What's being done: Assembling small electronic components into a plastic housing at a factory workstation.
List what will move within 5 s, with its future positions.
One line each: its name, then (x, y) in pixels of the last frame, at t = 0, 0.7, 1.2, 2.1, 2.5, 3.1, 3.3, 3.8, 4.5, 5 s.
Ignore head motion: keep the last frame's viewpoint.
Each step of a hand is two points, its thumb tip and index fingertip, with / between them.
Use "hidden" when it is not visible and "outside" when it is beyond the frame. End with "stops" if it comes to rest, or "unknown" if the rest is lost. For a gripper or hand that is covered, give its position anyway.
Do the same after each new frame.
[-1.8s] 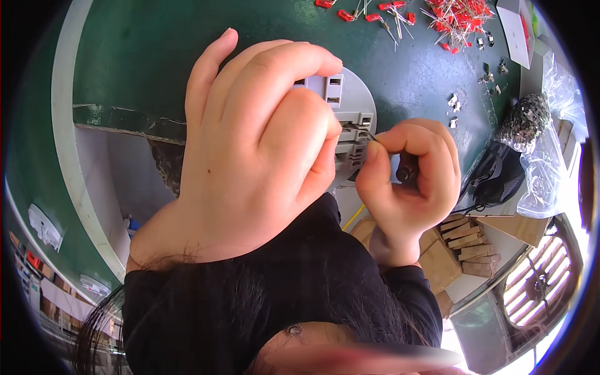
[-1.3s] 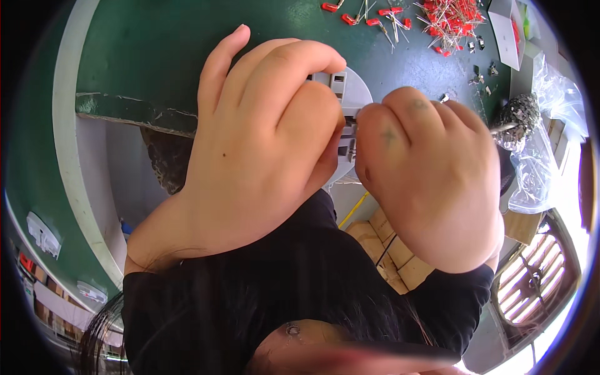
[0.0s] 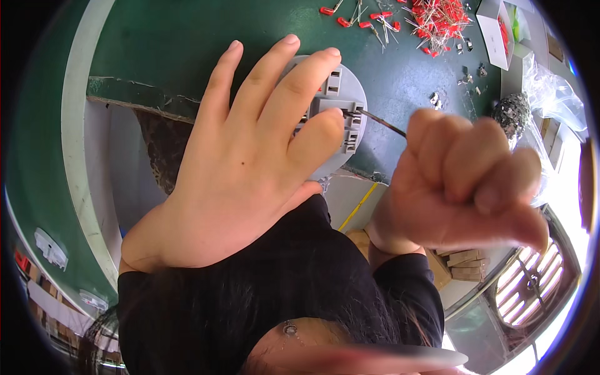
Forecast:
round gray plastic housing: (314, 117) (40, 204) stops
round gray plastic housing: (51, 248) (51, 248) (267, 86) (289, 70) (289, 70) (314, 87) (319, 81) (349, 73) (348, 64) (349, 65)
small dark screwdriver: (392, 128) (432, 166) (441, 158) (431, 146) (391, 156) (360, 160) (374, 161) (434, 142) (429, 127) (445, 129)
red LED with long leads: hidden hidden hidden outside (344, 35) (339, 94) (346, 85) (357, 75) (372, 62) (375, 65)
small metal clip: hidden hidden hidden hidden hidden hidden hidden (405, 103) (397, 83) (407, 89)
left hand: (285, 183)/(333, 118) (44, 217)/(24, 237) (249, 156)/(253, 37) outside (292, 34)/(327, 13) (309, 93)/(327, 77) (318, 90)/(329, 76) (356, 68)/(362, 56) (335, 55)/(355, 46) (330, 53)/(353, 44)
right hand: (542, 258)/(476, 196) (522, 236)/(493, 215) (493, 221)/(468, 205) (415, 123)/(420, 117) (366, 135)/(374, 109) (353, 151)/(338, 105) (355, 145)/(349, 106) (389, 117)/(408, 98) (398, 97)/(410, 84) (400, 99)/(416, 82)

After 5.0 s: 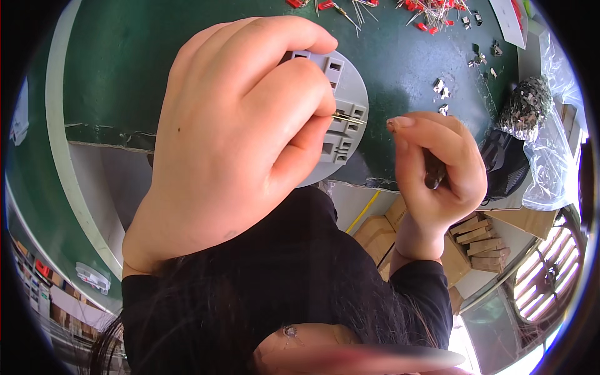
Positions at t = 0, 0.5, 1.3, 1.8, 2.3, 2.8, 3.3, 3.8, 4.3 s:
round gray plastic housing: (314, 117) (315, 117) (306, 126) (303, 129) (284, 125) (275, 131) (278, 138) (282, 134) (281, 130)
small dark screwdriver: (434, 174) (423, 173) (406, 172) hidden hidden hidden (408, 173) (398, 166) (368, 181)
red LED with long leads: (342, 116) (345, 115) (343, 123) (324, 118) (306, 113) (293, 113) (311, 125) (314, 127) (315, 123)
small metal clip: (391, 126) (380, 129) (365, 125) (350, 124) hidden hidden hidden hidden hidden
small metal clip: hidden hidden hidden hidden (445, 114) (442, 137) (361, 122) (354, 130) (336, 121)
left hand: (291, 107)/(308, 103) (296, 105)/(308, 101) (287, 114)/(297, 119) (286, 117)/(296, 117) (269, 110)/(275, 110) (257, 115)/(261, 114) (261, 123)/(270, 123) (263, 126)/(270, 125) (263, 119)/(270, 117)
right hand: (386, 132)/(398, 125) (388, 130)/(398, 120) (386, 130)/(379, 120) (386, 138)/(361, 107) (445, 131)/(454, 123) (431, 140)/(443, 136) (364, 127)/(370, 115) (345, 138)/(367, 136) (364, 124)/(361, 123)

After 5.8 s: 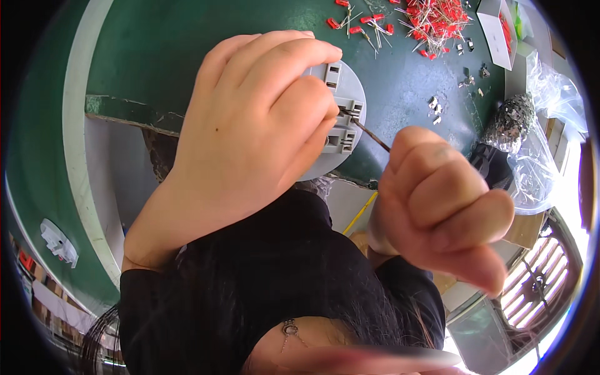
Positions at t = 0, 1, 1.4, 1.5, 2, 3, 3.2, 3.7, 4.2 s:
round gray plastic housing: (314, 119) (290, 115) (42, 219) stops
round gray plastic housing: (58, 242) (58, 242) (69, 252) (70, 253) (277, 96) (283, 75) (283, 75) (279, 79) (286, 73)
small dark screwdriver: (380, 142) (351, 103) (415, 170) (425, 178) (431, 177) (446, 140) (441, 168) (413, 168) (398, 180)
red LED with long leads: hidden hidden hidden hidden hidden (323, 1) (336, 31) (314, 80) (325, 84)
small metal clip: hidden hidden hidden hidden hidden (428, 98) (424, 131) (382, 137) (360, 130)
left hand: (305, 116)/(314, 107) (281, 173)/(306, 105) (55, 212)/(31, 231) (61, 232)/(46, 248) (304, 108)/(330, 28) outside (268, 29)/(301, 19) (274, 77)/(291, 62) (274, 82)/(299, 68)
right hand: (497, 301)/(446, 230) (555, 230)/(474, 223) (507, 269)/(472, 240) (502, 279)/(473, 247) (492, 245)/(466, 235) (434, 115)/(438, 105) (420, 135)/(429, 125) (382, 146)/(390, 133) (365, 132)/(369, 121)

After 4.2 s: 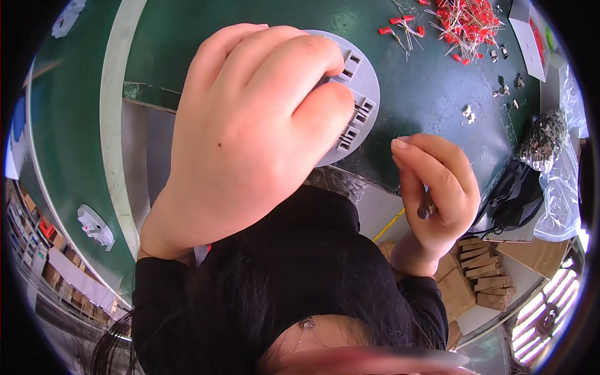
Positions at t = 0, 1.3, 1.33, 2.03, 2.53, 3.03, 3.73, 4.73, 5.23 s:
round gray plastic housing: (321, 98) (337, 110) (337, 110) (337, 115) (331, 111) (315, 113) (335, 116) (342, 116) (343, 118)
small dark screwdriver: (427, 206) (416, 191) (414, 192) (402, 183) (450, 193) (479, 168) (450, 194) (424, 169) (392, 179)
red LED with long leads: (359, 110) hidden hidden (366, 119) (358, 112) (337, 113) (363, 115) (368, 118) (370, 118)
small metal clip: (394, 153) (383, 121) (383, 122) (377, 123) hidden hidden hidden hidden hidden
small metal clip: hidden hidden hidden hidden hidden hidden (424, 144) (390, 131) (377, 122)
left hand: (310, 105)/(333, 93) (324, 110)/(336, 106) (324, 109)/(336, 106) (328, 111)/(345, 109) (307, 95)/(323, 93) (296, 106)/(310, 105) (313, 108)/(327, 104) (326, 119)/(338, 114) (314, 106)/(323, 105)
right hand: (400, 154)/(403, 146) (393, 134)/(397, 122) (393, 134)/(397, 123) (392, 133)/(393, 127) (428, 152)/(429, 117) (465, 131)/(468, 119) (411, 146)/(423, 135) (382, 141)/(400, 139) (398, 142)/(398, 136)

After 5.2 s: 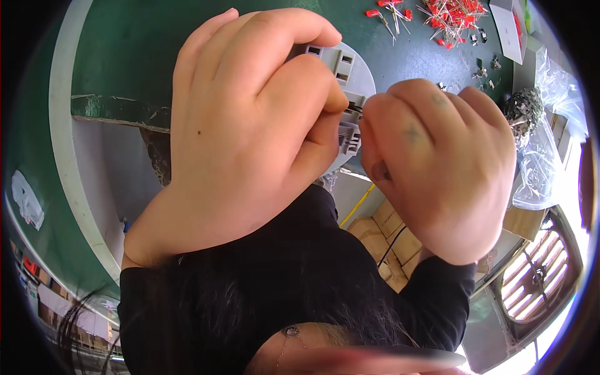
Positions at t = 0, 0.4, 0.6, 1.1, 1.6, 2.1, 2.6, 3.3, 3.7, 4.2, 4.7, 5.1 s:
round gray plastic housing: (321, 108) (323, 108) (312, 108) (317, 108) (313, 103) outside (19, 179) stops
round gray plastic housing: (28, 199) (28, 199) (28, 199) (28, 199) (28, 199) (28, 199) (28, 199) (18, 203) (257, 4) outside (296, 37) (318, 64)
small dark screwdriver: (381, 172) (386, 198) (386, 186) (383, 137) (383, 107) (467, 153) (494, 172) (455, 135) (445, 124) (449, 136) (354, 166) (431, 183)
red LED with long leads: hidden hidden hidden hidden hidden hidden (341, 94) (341, 94) (341, 94) (345, 96) (307, 54) (375, 56)
small metal clip: hidden hidden hidden hidden hidden hidden hidden (433, 97) (428, 93) (430, 99) (415, 115) (396, 134)
left hand: (287, 97)/(300, 97) (296, 104)/(314, 102) (298, 110)/(318, 105) (289, 111)/(313, 94) (277, 170)/(328, 97) (278, 76)/outside (50, 215)/(28, 238) (28, 194)/(19, 202) (197, 87)/(241, 35) (303, 108)/(320, 100) (249, 46)/(266, 26) (318, 58)/(342, 49)
right hand: (382, 130)/(385, 126) (385, 148)/(376, 118) (366, 150)/(362, 118) (517, 299)/(457, 239) (549, 285)/(489, 223) (533, 244)/(515, 214) (483, 128)/(479, 121) (439, 105)/(442, 101) (429, 99)/(435, 99) (429, 104)/(438, 105) (337, 111)/(344, 101) (378, 141)/(411, 131)

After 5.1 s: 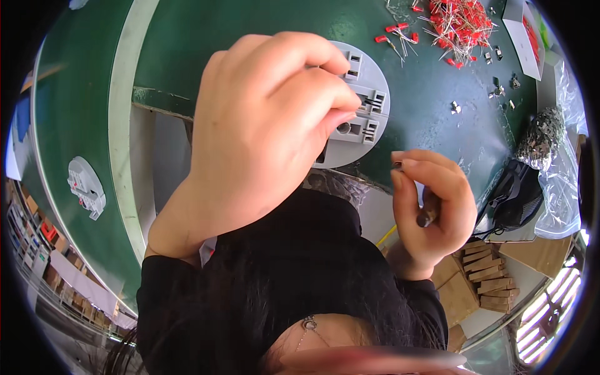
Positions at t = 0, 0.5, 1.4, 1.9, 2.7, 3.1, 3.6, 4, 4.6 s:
round gray plastic housing: (330, 105) (328, 107) (338, 111) (337, 109) (311, 108) (316, 110) (335, 114) stops
small dark screwdriver: (427, 212) (439, 203) (427, 167) (387, 192) (474, 147) (474, 155) (442, 178) (431, 166) (419, 158)
red LED with long leads: (366, 101) (365, 102) (363, 104) (362, 100) (351, 101) (352, 101) (363, 107) stops
small metal clip: (397, 166) (406, 149) (385, 113) (373, 107) hidden hidden hidden hidden hidden
small metal clip: hidden hidden hidden hidden (452, 111) (452, 112) (419, 120) (393, 123) (385, 124)
left hand: (326, 102)/(339, 97) (319, 106)/(334, 99) (323, 106)/(331, 101) (317, 100)/(329, 92) (307, 99)/(315, 95) (310, 100)/(320, 94) (318, 104)/(329, 99) stops
right hand: (384, 172)/(407, 164) (405, 156)/(415, 147) (405, 130)/(400, 106) (401, 151)/(376, 106) (469, 121)/(464, 105) (458, 126)/(463, 114) (408, 118)/(409, 98) (388, 130)/(401, 117) (379, 132)/(397, 128)

